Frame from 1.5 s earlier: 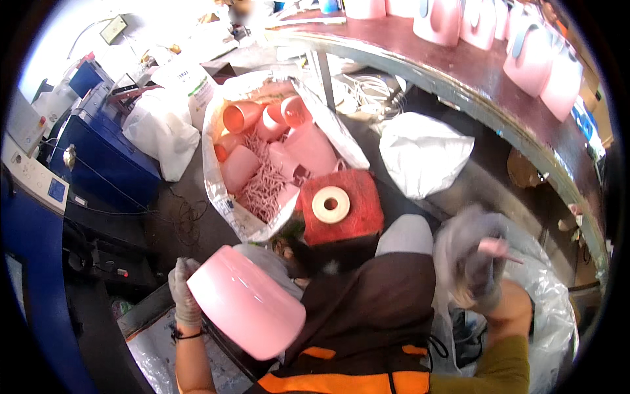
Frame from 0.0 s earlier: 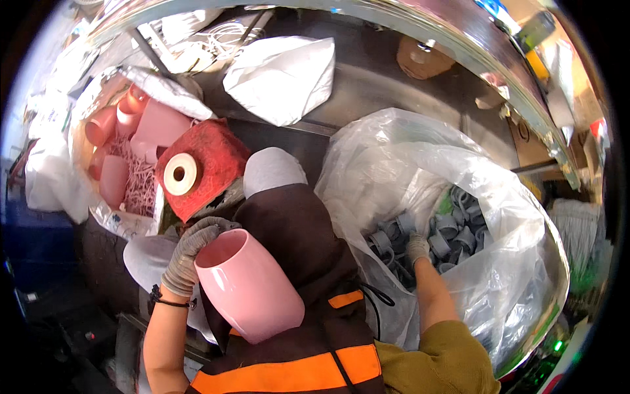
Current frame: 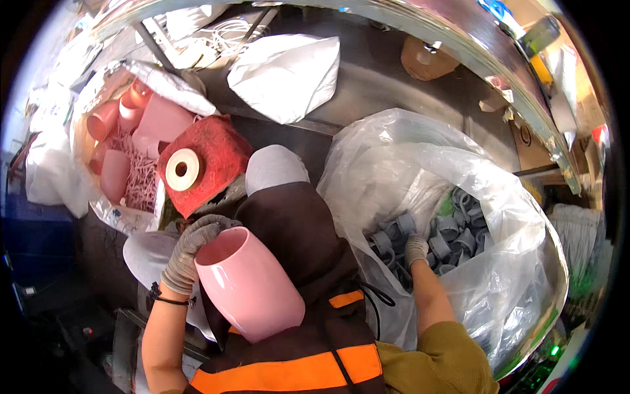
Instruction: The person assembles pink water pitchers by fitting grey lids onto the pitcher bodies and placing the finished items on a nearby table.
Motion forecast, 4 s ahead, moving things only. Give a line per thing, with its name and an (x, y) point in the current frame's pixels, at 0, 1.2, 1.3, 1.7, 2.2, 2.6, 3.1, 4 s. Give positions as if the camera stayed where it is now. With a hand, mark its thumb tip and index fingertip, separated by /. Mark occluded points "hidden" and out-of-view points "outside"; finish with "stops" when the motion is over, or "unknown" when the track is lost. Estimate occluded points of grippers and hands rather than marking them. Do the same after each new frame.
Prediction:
pink pitcher body: (249, 284) (249, 283) (245, 285) (240, 288) (237, 288) (235, 289) (232, 291) (246, 295)
grey lid with spout and handle: hidden (354, 152) (327, 123) (224, 209) (215, 213) (216, 216) (220, 217) (223, 233)
left hand: (215, 233)/(227, 227) (209, 229)/(228, 236) (205, 233)/(221, 239) (200, 232)/(223, 221) (203, 247)/(219, 215) (180, 231)/(206, 213) (176, 236)/(207, 215) (205, 256)/(215, 218)
right hand: (406, 241)/(408, 239) (375, 219)/(376, 196) (351, 176)/(356, 153) (256, 185)/(257, 180) (241, 191)/(241, 187) (241, 197)/(240, 191) (246, 199)/(243, 194) (256, 215)/(249, 205)

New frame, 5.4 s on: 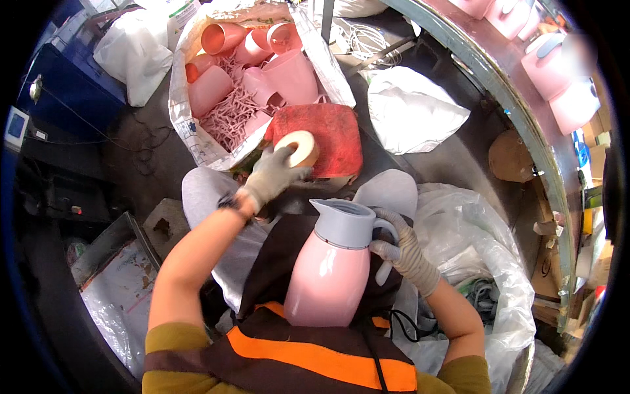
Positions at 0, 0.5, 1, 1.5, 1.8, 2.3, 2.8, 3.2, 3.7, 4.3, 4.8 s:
pink pitcher body: (327, 281) (323, 282) (337, 280) (323, 178) (316, 136) (318, 139) (322, 143) (327, 148) (529, 63) (511, 23) (511, 23)
grey lid with spout and handle: (346, 223) (348, 227) (375, 229) (379, 145) (336, 105) (341, 103) (344, 111) (367, 124) hidden (530, 2) (530, 2)
cream ring-shaped tool: (297, 150) (276, 258) (285, 253) (288, 123) (285, 88) outside (331, 25) (338, 65) (290, 96) (297, 141) (301, 142)
left hand: (303, 171)/(298, 153) (276, 253)/(289, 258) (284, 242)/(295, 252) (296, 135)/(310, 137) (288, 91)/(293, 97) outside (361, 68)/(332, 37) (356, 101)/(339, 72) (309, 119)/(292, 101) (302, 166)/(295, 139) (149, 249)/(143, 251)
right hand: (371, 245)/(375, 214) (372, 267)/(380, 218) (388, 270)/(406, 225) (383, 199)/(416, 155) (350, 141)/(367, 108) (365, 129)/(376, 114) (366, 130)/(373, 114) (362, 150)/(364, 143) unknown

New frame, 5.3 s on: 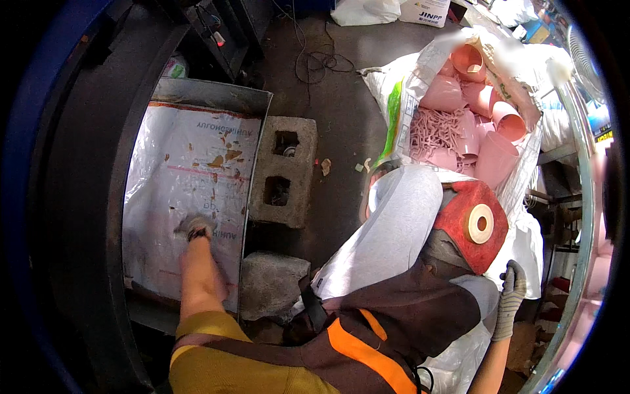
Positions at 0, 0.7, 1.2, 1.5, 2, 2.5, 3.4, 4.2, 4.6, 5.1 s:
pink pitcher body: hidden hidden (233, 131) (505, 205) (449, 297) (445, 290) (433, 292) (447, 345) (458, 350) (440, 331)
pink plastic scrap: hidden hidden hidden (501, 206) (482, 249) (463, 282) (504, 303) hidden hidden hidden
left hand: (210, 221)/(202, 219) (231, 240)/(223, 239) (228, 118)/(216, 115) (482, 191)/(469, 176) (472, 296)/(483, 281) (467, 261)/(468, 259) (453, 244)/(455, 239) (473, 329)/(476, 323) (474, 333)/(473, 328) (485, 295)/(475, 294)
right hand: (509, 270)/(510, 263) (474, 275)/(479, 264) (462, 263)/(470, 251) (482, 258)/(513, 233) (445, 298)/(447, 292) (456, 299)/(463, 295) (485, 294)/(492, 277) (442, 366)/(467, 348) (446, 364)/(468, 351) (410, 385)/(418, 385)

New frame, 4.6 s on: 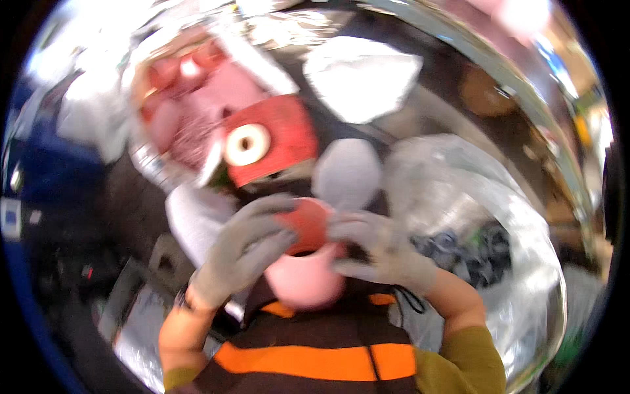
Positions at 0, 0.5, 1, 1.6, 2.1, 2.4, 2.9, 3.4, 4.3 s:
pink pitcher body: (305, 256) (300, 251) (299, 255) (302, 251) (296, 260) (297, 254) (289, 252) (290, 253) (293, 266)
grey lid with spout and handle: hidden hidden hidden (445, 245) (420, 161) (393, 163) (299, 178) (293, 180) (290, 201)
left hand: (283, 234)/(288, 225) (269, 189)/(278, 193) (271, 208)/(273, 206) (277, 213)/(291, 201) (284, 211)/(293, 211) (285, 209)/(293, 205) (245, 176)/(283, 174) (239, 177)/(284, 174) (262, 211)/(290, 193)
right hand: (333, 269)/(328, 236) (448, 241)/(455, 230) (459, 241)/(460, 240) (450, 245)/(447, 242) (440, 198)/(446, 184) (428, 181)/(426, 167) (343, 168)/(337, 171) (332, 167)/(328, 171) (327, 198)/(330, 191)

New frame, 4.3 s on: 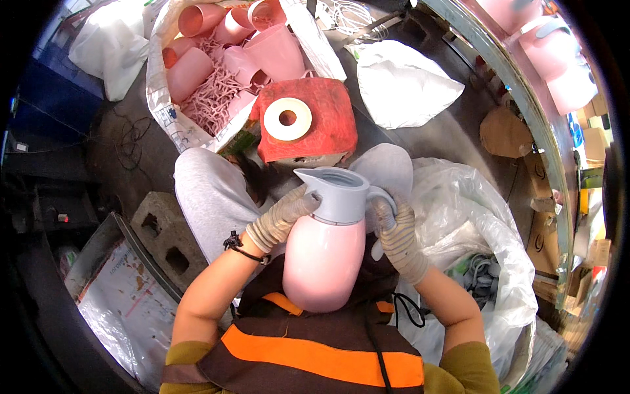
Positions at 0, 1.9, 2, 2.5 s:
cream ring-shaped tool: (287, 118) (286, 227) (286, 223) (276, 64)
pink pitcher body: (324, 262) (329, 260) (330, 258) (307, 110)
grey lid with spout and handle: (339, 194) (357, 205) (361, 205) (325, 75)
left hand: (318, 199)/(340, 186) (280, 210)/(295, 216) (280, 205)/(296, 210) (273, 61)/(286, 66)
right hand: (375, 202)/(374, 195) (379, 248)/(395, 205) (382, 249)/(400, 204) (344, 119)/(368, 81)

